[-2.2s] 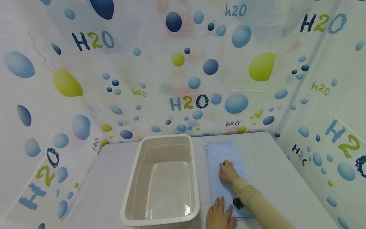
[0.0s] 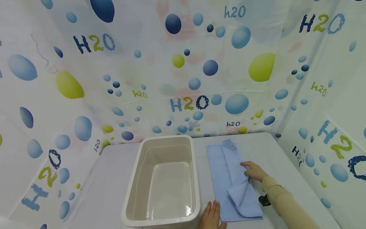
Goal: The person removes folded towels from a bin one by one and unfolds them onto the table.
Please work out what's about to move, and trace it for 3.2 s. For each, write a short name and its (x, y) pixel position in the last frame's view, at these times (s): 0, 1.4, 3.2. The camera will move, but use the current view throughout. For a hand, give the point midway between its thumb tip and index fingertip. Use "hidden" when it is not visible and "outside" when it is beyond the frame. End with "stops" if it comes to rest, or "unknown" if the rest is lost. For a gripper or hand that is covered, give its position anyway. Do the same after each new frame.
light blue towel: (233, 181) (245, 180) hidden
right hand: (239, 169) (272, 170) unknown

